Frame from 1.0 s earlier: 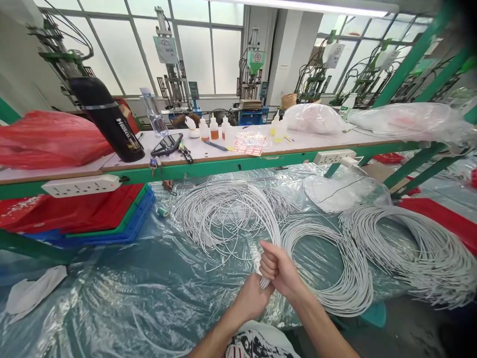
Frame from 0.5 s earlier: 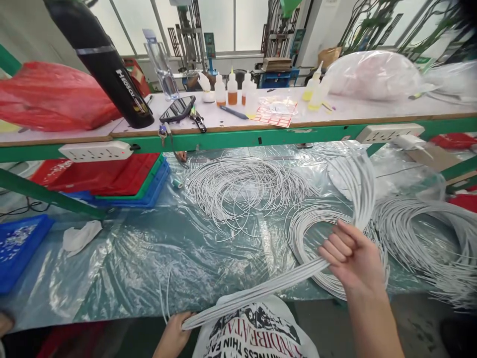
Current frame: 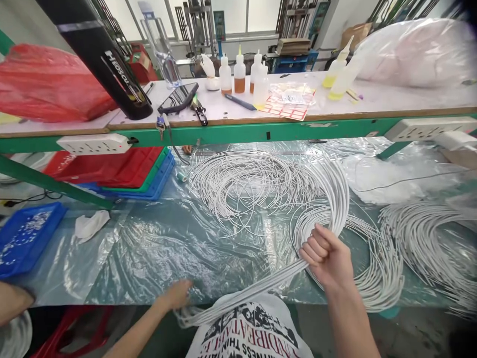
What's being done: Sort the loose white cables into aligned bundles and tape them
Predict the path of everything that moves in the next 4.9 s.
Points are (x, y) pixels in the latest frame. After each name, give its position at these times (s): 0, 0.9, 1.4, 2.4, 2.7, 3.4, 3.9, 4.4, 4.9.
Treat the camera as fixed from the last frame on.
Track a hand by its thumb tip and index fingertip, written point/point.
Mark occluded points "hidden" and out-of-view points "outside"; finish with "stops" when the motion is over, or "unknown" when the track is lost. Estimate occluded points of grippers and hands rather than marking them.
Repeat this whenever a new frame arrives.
bundle of white cables: (291, 271) (301, 268) (286, 277) (280, 286) (280, 287) (277, 286) (279, 278) (281, 279) (283, 279)
loose white cable strands: hidden (222, 231) (261, 238) (269, 244) (269, 235) (268, 229) (269, 233) (273, 240) (272, 243)
left hand: (198, 292)/(200, 284) (214, 232)/(212, 237) (254, 246)/(256, 255) (269, 250)/(275, 245) (265, 236)/(269, 236) (270, 229)/(269, 217) (269, 231)/(274, 229) (269, 245)/(270, 258) (268, 247)/(270, 259)
right hand: (312, 225)/(326, 249) (312, 229)/(327, 255) (296, 228)/(284, 227) (284, 236)/(278, 241) (283, 237)/(277, 237) (266, 240)/(268, 235) (271, 237)/(274, 235) unknown

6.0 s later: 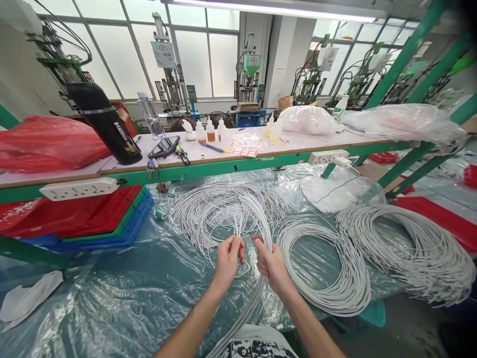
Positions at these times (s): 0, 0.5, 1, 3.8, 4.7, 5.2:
bundle of white cables: (262, 282) (257, 285) (254, 286) (277, 273) (278, 265) (261, 264)
single white cable: hidden hidden hidden (216, 276) (220, 272) (244, 291)
left hand: (241, 237)/(244, 250) (243, 220)/(249, 230) (241, 223)/(243, 236) (204, 288)/(206, 288) (223, 267)/(222, 276) (250, 272)/(248, 284)
right hand: (256, 239)/(253, 239) (239, 254)/(241, 247) (238, 249)/(250, 260) (283, 234)/(299, 253) (274, 231)/(286, 247) (244, 266)/(246, 271)

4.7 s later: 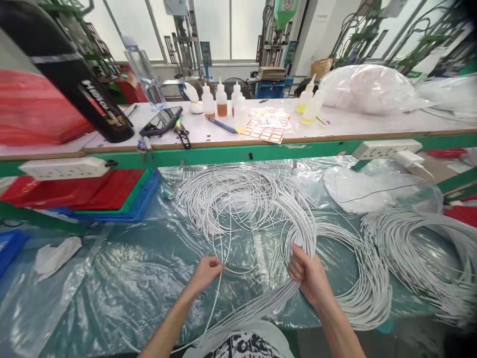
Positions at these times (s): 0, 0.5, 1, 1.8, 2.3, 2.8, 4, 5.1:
bundle of white cables: (291, 287) (271, 290) (265, 299) (263, 305) (264, 306) (263, 312) (266, 308) (299, 337)
single white cable: (222, 268) (245, 326) (225, 255) (257, 251) (255, 250) hidden hidden hidden
left hand: (226, 264)/(223, 273) (256, 305)/(251, 317) (247, 274)/(244, 263) (249, 259)/(259, 249) (250, 255)/(257, 257) (257, 232)/(260, 240) (256, 232)/(257, 247) (218, 341)/(210, 351)
right hand: (291, 243)/(304, 264) (249, 290)/(251, 291) (251, 269)/(252, 266) (262, 255)/(261, 251) (265, 253)/(263, 254) (253, 267)/(264, 266) (251, 256)/(256, 272) (420, 294)/(430, 346)

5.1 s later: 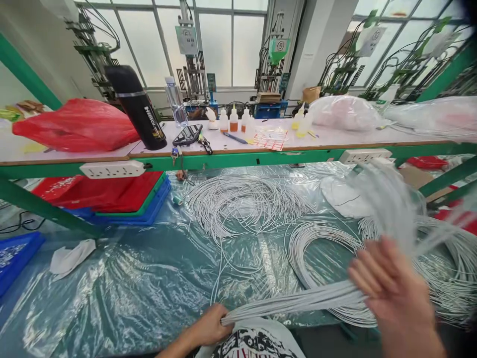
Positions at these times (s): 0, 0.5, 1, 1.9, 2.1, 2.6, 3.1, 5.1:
bundle of white cables: (306, 300) outside (275, 302) (278, 284) (281, 286) (288, 291) (278, 291) (269, 290)
loose white cable strands: hidden hidden hidden (226, 236) (227, 232) (157, 207) (208, 241) hidden
left hand: (232, 327)/(226, 337) (149, 341)/(150, 347) (188, 286)/(191, 280) (222, 242)/(223, 245) (223, 234)/(225, 234) (121, 199)/(119, 210) (214, 249)/(211, 253) (276, 267)/(299, 238)

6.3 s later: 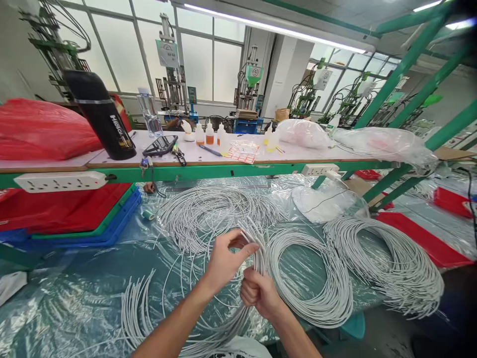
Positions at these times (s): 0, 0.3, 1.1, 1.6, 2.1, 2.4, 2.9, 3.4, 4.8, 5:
left hand: (257, 243)/(254, 244) (250, 235)/(251, 241) (244, 232)/(245, 237) (250, 229)/(255, 224) (245, 227)/(249, 232) (245, 226)/(249, 228) (247, 228)/(250, 237) (256, 239)/(257, 238) (260, 236)/(255, 230) (258, 233)/(254, 234)
right hand: (244, 270)/(260, 285) (245, 274)/(261, 289) (250, 272)/(263, 287) (250, 282)/(262, 293) (250, 280)/(263, 293) (250, 281)/(263, 293) (252, 281)/(264, 292) (251, 283)/(262, 293) (247, 276)/(258, 287) (247, 276)/(258, 288)

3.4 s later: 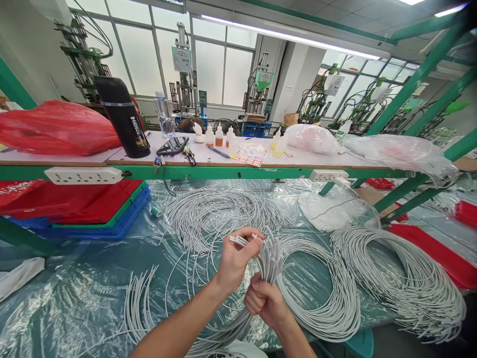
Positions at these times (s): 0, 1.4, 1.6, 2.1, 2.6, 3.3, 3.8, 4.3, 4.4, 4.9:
left hand: (261, 239)/(263, 239) (266, 237)/(260, 231) (263, 235)/(259, 235) (260, 230)/(262, 225) (253, 224)/(255, 229) (252, 232)/(252, 241) (268, 245)/(260, 236) (255, 230)/(254, 234) (254, 229)/(253, 228) (263, 238)/(260, 227)
right hand: (254, 284)/(265, 296) (250, 277)/(261, 290) (250, 277)/(261, 290) (249, 280)/(260, 291) (248, 283)/(261, 293) (251, 278)/(262, 289) (245, 274)/(258, 286) stops

